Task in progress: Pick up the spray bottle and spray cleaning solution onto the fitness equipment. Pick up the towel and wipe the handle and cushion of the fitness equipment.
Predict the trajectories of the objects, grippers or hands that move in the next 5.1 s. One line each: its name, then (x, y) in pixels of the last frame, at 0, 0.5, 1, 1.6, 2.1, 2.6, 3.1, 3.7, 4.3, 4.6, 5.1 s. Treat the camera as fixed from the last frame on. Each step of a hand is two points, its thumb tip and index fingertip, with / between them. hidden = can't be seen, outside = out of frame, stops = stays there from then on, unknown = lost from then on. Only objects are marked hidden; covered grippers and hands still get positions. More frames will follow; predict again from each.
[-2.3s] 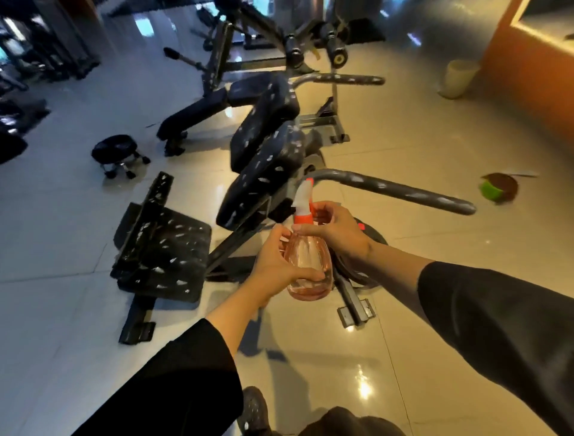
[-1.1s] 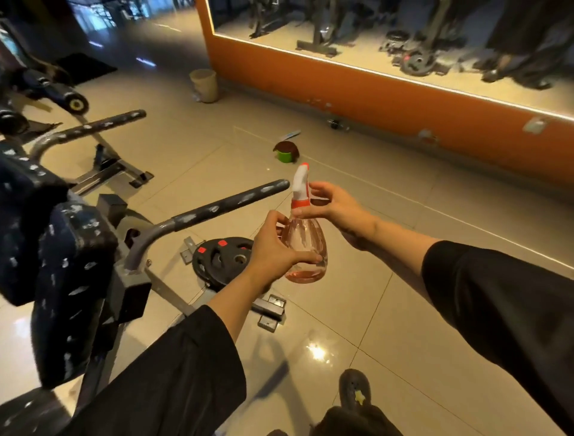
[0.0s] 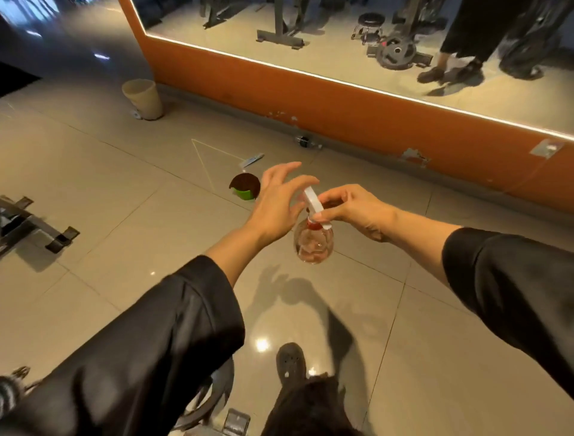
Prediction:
clear spray bottle with red and white nozzle: (314, 232) (301, 160) (284, 125) (282, 158) (276, 175) (274, 175) (274, 175) (274, 175) (274, 175) (274, 175) hidden
reddish-brown towel: (246, 183) (246, 183) (246, 183) (246, 183) (246, 183) (245, 182) (244, 183) (246, 151) (241, 117) (196, 53) (82, 13)
left hand: (302, 203)/(314, 181) (308, 130)/(296, 125) (280, 104)/(275, 103) (275, 151)/(276, 148) (271, 166)/(271, 164) (237, 179)/(233, 175) (241, 191)/(231, 181) (242, 161)/(235, 151) (234, 111)/(233, 107) (189, 42)/(188, 40) outside
right hand: (314, 222)/(309, 213) (305, 134)/(302, 130) (283, 106)/(282, 102) (280, 148)/(279, 146) (274, 168)/(273, 162) (251, 184)/(251, 183) (249, 189)/(248, 184) (250, 147)/(247, 145) (238, 111)/(239, 106) (193, 43)/(192, 40) outside

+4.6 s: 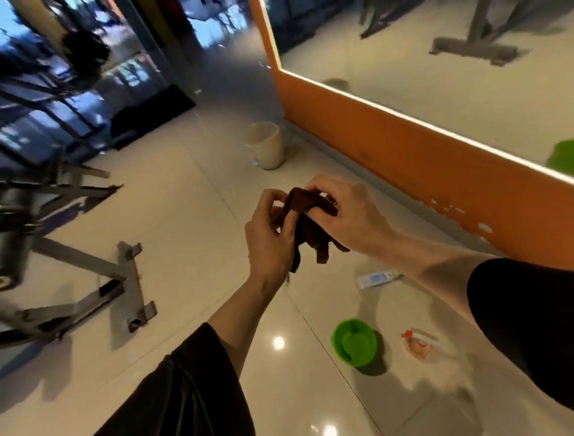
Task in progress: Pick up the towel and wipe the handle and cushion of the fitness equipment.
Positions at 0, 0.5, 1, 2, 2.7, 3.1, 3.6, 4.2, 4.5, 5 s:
reddish-brown towel: (309, 220) outside hidden hidden hidden hidden hidden hidden hidden hidden

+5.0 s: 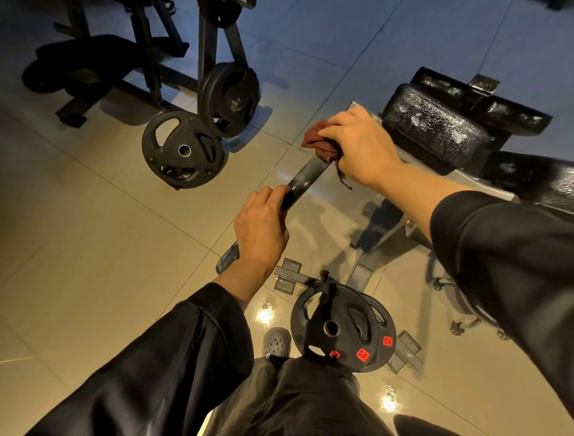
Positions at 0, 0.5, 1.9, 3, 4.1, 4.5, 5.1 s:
reddish-brown towel: (321, 142) (301, 165) (332, 141) (279, 192) (262, 219) (289, 179) (293, 179)
left hand: (282, 214)/(283, 191) (281, 217)/(283, 189) (282, 211)/(286, 192) (250, 249)/(244, 228) (242, 257)/(243, 236) stops
right hand: (334, 146)/(323, 130) (323, 169)/(303, 151) (342, 152)/(335, 131) (289, 210)/(277, 193) (276, 230)/(260, 206) (294, 200)/(284, 180) (296, 192)/(292, 183)

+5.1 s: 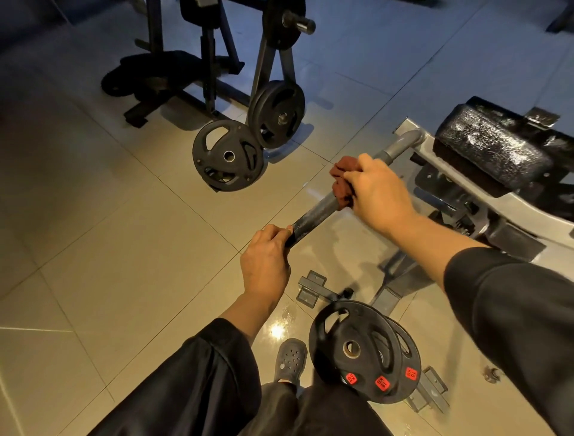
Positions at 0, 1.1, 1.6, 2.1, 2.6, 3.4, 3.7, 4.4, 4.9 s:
reddish-brown towel: (343, 182) (325, 207) (292, 241) (283, 247) (278, 246) (285, 252) (283, 257) (247, 282) (263, 248)
left hand: (285, 252)/(287, 232) (270, 266)/(273, 245) (266, 279)/(272, 257) (264, 292)/(269, 254) (275, 269)/(265, 240) (278, 267)/(277, 247) (280, 259)/(277, 244) (249, 274)/(242, 265) (264, 262)/(259, 245)
right hand: (345, 194)/(342, 186) (321, 204)/(317, 192) (294, 235)/(289, 215) (285, 249)/(279, 232) (285, 260)/(276, 235) (325, 237)/(305, 201) (323, 236)/(305, 199) (325, 233)/(307, 199) (331, 237)/(313, 206)

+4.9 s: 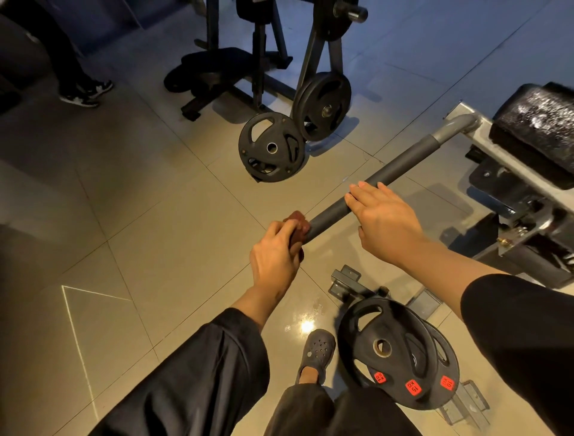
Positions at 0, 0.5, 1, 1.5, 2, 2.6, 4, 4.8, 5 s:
reddish-brown towel: (299, 227) (317, 221) (322, 218) (315, 231) (325, 232) (368, 199) (308, 239) (416, 170) (428, 181)
left hand: (299, 240)/(295, 224) (320, 232)/(311, 214) (314, 213)/(307, 198) (311, 222)/(305, 209) (318, 223)/(305, 209) (366, 187)/(357, 171) (307, 236)/(299, 221) (421, 154)/(418, 140) (427, 162)/(424, 148)
right hand: (367, 221)/(350, 189) (363, 216)/(345, 181) (362, 218)/(345, 182) (360, 221)/(345, 183) (361, 227)/(347, 187) (412, 189)/(412, 142) (372, 214)/(356, 174) (411, 182)/(426, 125) (421, 189)/(431, 153)

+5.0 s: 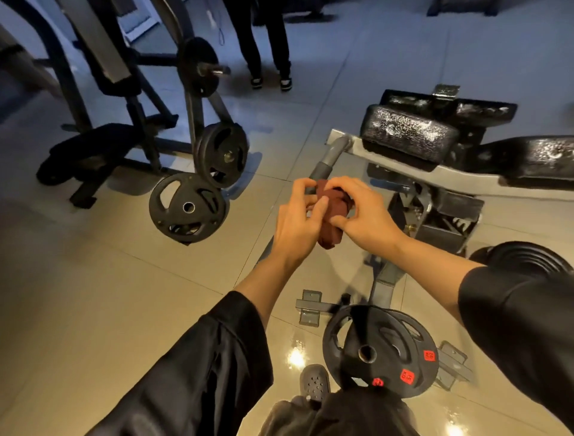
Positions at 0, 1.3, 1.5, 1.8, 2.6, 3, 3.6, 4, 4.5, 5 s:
reddish-brown towel: (332, 213) (263, 314) (257, 290) (230, 219) (276, 155) (299, 169) (268, 213) (264, 232) (241, 274) (224, 303)
left hand: (324, 200)/(316, 188) (241, 300)/(245, 281) (231, 269)/(239, 259) (218, 210)/(231, 192) (272, 155)/(274, 129) (300, 182)/(297, 159) (271, 220)/(275, 203) (262, 245)/(269, 230) (234, 293)/(248, 274) (229, 309)/(237, 291)
right hand: (330, 221)/(324, 189) (268, 316)/(260, 293) (255, 288)/(256, 259) (227, 228)/(241, 201) (297, 211)/(314, 188) (297, 210)/(310, 183) (261, 251)/(290, 235) (233, 290)/(264, 272) (228, 321)/(253, 285) (233, 326)/(254, 293)

